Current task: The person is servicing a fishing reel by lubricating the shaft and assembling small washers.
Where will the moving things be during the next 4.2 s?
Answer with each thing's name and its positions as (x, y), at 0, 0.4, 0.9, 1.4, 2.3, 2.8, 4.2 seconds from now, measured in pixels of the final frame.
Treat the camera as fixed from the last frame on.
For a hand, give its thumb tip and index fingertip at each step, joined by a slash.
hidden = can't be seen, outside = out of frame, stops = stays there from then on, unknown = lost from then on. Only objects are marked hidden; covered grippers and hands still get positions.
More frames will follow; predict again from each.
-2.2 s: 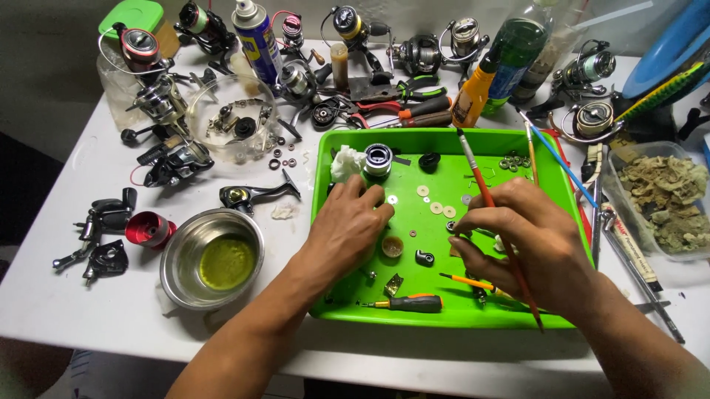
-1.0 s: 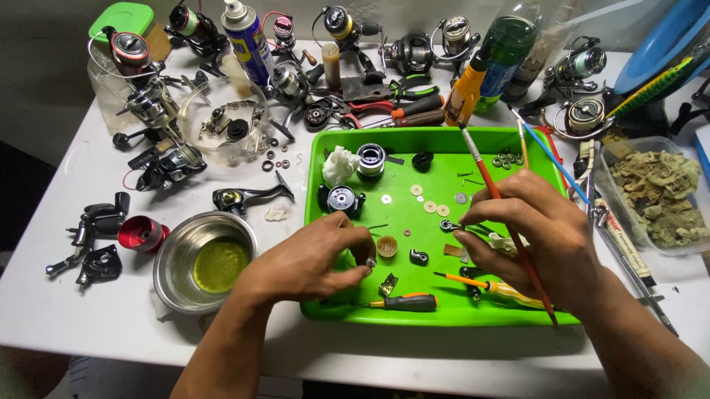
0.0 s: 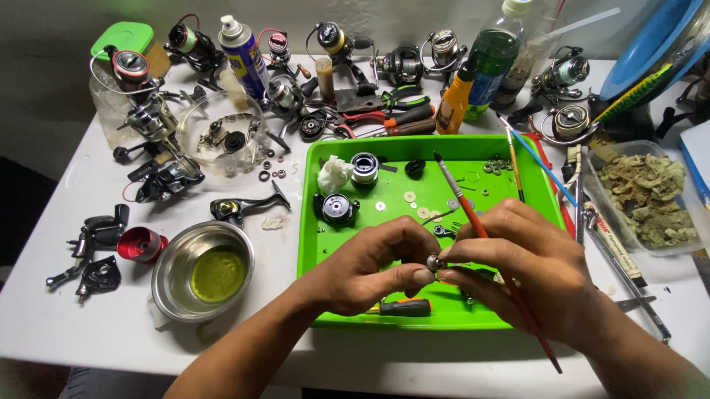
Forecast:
red-handled paintbrush: (495, 257) (483, 256) (474, 261) (481, 264) (478, 264) (475, 266) (485, 263)
curved metal bail wire with roller shaft: (433, 263) (428, 263) (419, 261) (421, 267) (422, 266) (422, 268) (414, 267)
left hand: (426, 273)/(432, 263) (420, 276)/(427, 263) (414, 274)/(419, 263) (415, 278)/(420, 270) (416, 279)/(421, 267) (417, 281)/(419, 273) (408, 272)/(420, 267)
right hand: (443, 277)/(446, 252) (437, 270)/(433, 251) (435, 265)/(423, 248) (437, 270)/(431, 256) (445, 269)/(430, 256) (448, 273)/(430, 258) (437, 280)/(425, 265)

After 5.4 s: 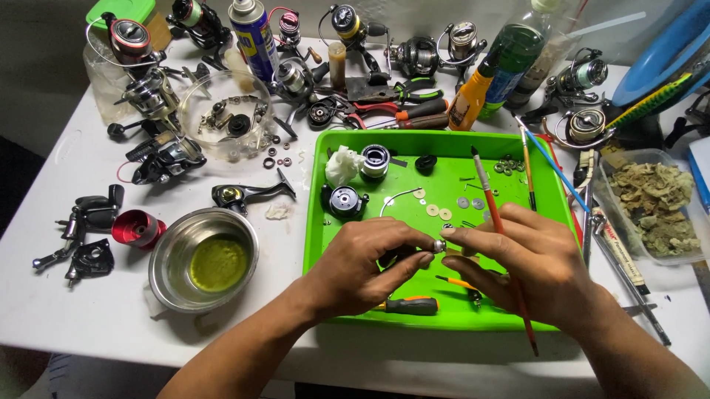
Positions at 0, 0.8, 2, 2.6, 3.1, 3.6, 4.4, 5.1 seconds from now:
red-handled paintbrush: (504, 244) (493, 239) (474, 256) (481, 248) (479, 257) (475, 259) (474, 258) (440, 275)
curved metal bail wire with roller shaft: (437, 246) (436, 252) (438, 259) (438, 260) (438, 264) (436, 264) (431, 262) (416, 266)
left hand: (429, 260)/(435, 249) (427, 259)/(427, 252) (424, 263)/(425, 258) (425, 264)/(428, 261) (424, 265)/(428, 265) (416, 268)/(424, 266) (409, 266)/(411, 269) (400, 278)/(396, 278)
right hand: (448, 261)/(449, 233) (444, 269)/(451, 238) (437, 269)/(452, 259) (438, 275)/(448, 253) (443, 269)/(451, 257) (438, 273)/(446, 265) (445, 266)/(438, 272) (426, 274)/(439, 277)

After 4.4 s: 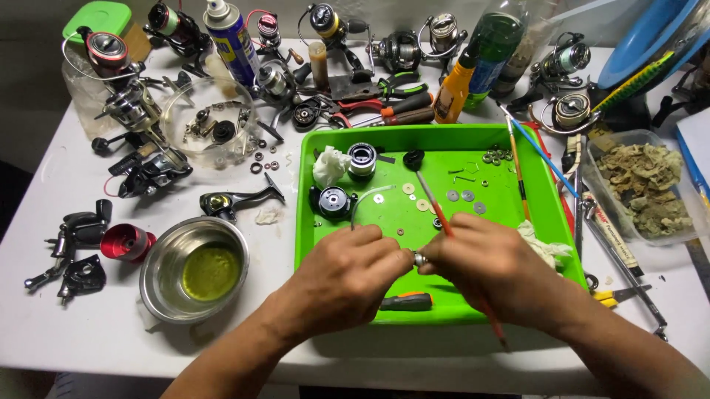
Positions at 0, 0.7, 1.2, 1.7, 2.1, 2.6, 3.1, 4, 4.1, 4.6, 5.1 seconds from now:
red-handled paintbrush: (459, 253) (428, 272) (464, 245) (461, 246) (461, 246) (458, 254) (463, 246) (458, 250) (460, 250) (453, 252) (451, 256)
left hand: (396, 264)/(399, 267) (389, 276)/(385, 277) (404, 263)/(410, 259) (399, 266)/(407, 263) (399, 264)/(407, 262) (398, 266)/(407, 265) (403, 271)/(410, 263) (403, 270)/(408, 272) (402, 268)/(408, 265) stops
right hand: (431, 262)/(425, 269) (413, 272)/(427, 274) (417, 280)/(428, 247) (431, 266)/(426, 252) (429, 266)/(427, 252) (426, 271)/(429, 253) (421, 290)/(430, 252) (420, 284)/(427, 253) (419, 287)/(427, 254) (415, 280)/(425, 255) (420, 280)/(425, 255)

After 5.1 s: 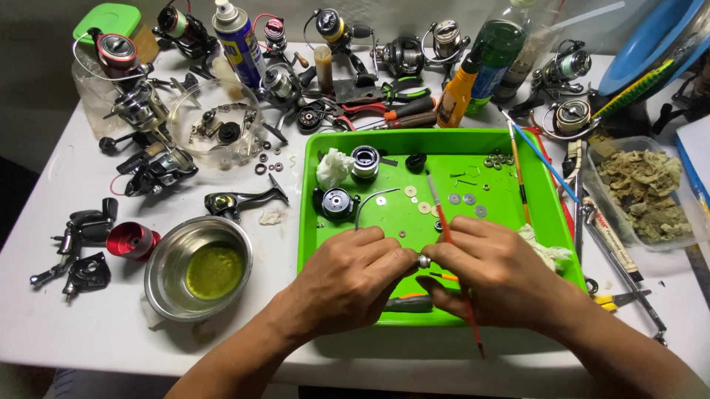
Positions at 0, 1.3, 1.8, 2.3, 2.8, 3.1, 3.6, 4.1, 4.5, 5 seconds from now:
red-handled paintbrush: (453, 257) (491, 242) (462, 257) (458, 259) (548, 254) (564, 251) (552, 246) (559, 275) (560, 298) (549, 316)
curved metal bail wire with roller shaft: (422, 260) (409, 256) (426, 270) (426, 267) (404, 253) (402, 251) (404, 259) (403, 252) (404, 246) (407, 245)
left hand: (400, 266)/(409, 263) (400, 261)/(410, 266) (412, 277)/(418, 276) (415, 274)/(416, 274) (400, 264)/(404, 266) (393, 258)/(397, 262) (398, 264)/(401, 271) (395, 259)/(399, 263) (396, 253)/(402, 258) (401, 253)/(407, 256)
right hand: (422, 280)/(426, 255) (433, 279)/(441, 242) (428, 281)/(440, 267) (422, 282)/(443, 266) (518, 259)/(480, 221) (524, 259)/(474, 252) (498, 255)/(463, 253) (496, 275)/(468, 256) (492, 288)/(470, 264) (481, 290)/(460, 268)

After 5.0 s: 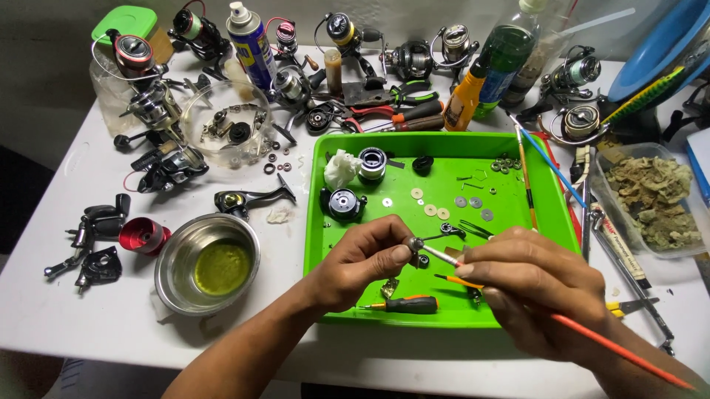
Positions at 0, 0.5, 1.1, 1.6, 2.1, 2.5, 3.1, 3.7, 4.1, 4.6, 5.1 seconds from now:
red-handled paintbrush: (555, 317) (559, 311) (576, 204) (449, 251) (431, 253) (433, 252) (534, 237) (534, 227) (538, 221) (541, 245) (535, 276)
curved metal bail wire with roller shaft: (414, 245) (412, 245) (370, 200) (365, 192) (367, 194) (371, 195) (402, 236) (401, 239) (401, 239) (398, 235) (396, 234)
left hand: (407, 252)/(413, 256) (406, 254)/(410, 258) (367, 213)/(372, 220) (361, 204)/(365, 211) (363, 205)/(369, 211) (367, 208)/(371, 212) (397, 245)/(404, 248) (394, 246)/(404, 252) (393, 246)/(399, 253) (391, 243)/(397, 250) (390, 241)/(397, 247)
right hand: (487, 290)/(466, 269) (499, 285)/(469, 271) (520, 199)/(526, 192) (419, 254)/(412, 247) (406, 256)/(402, 250) (409, 256)/(404, 251) (512, 239)/(482, 233) (505, 232)/(480, 227) (505, 230)/(481, 223) (510, 247)/(483, 238) (491, 269)/(466, 256)

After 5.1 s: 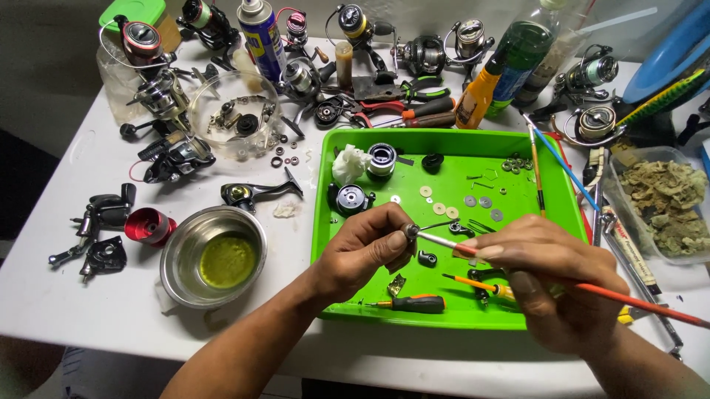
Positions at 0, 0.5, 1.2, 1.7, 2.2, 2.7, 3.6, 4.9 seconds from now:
red-handled paintbrush: (560, 279) (571, 273) (520, 154) (478, 139) (486, 167) stops
curved metal bail wire with roller shaft: (409, 232) (409, 231) (364, 180) (361, 176) (397, 260) (393, 274) (368, 224) (355, 249)
crumpled white rag: (543, 259) (543, 259) (543, 259) (543, 259) (543, 259) (543, 259) (543, 259) (499, 282)
left hand: (403, 238)/(409, 245) (400, 238)/(404, 245) (374, 205)/(368, 198) (367, 196)/(385, 203) (387, 278)/(384, 274) (387, 288)/(367, 293) (379, 275)/(371, 271) (502, 256)/(470, 274)
right hand: (510, 271)/(483, 256) (527, 259)/(500, 249) (521, 171)/(501, 136) (481, 166)/(481, 144) (485, 179)/(504, 168) (479, 197)/(496, 188) (556, 268)/(562, 240) (505, 281)/(506, 250)

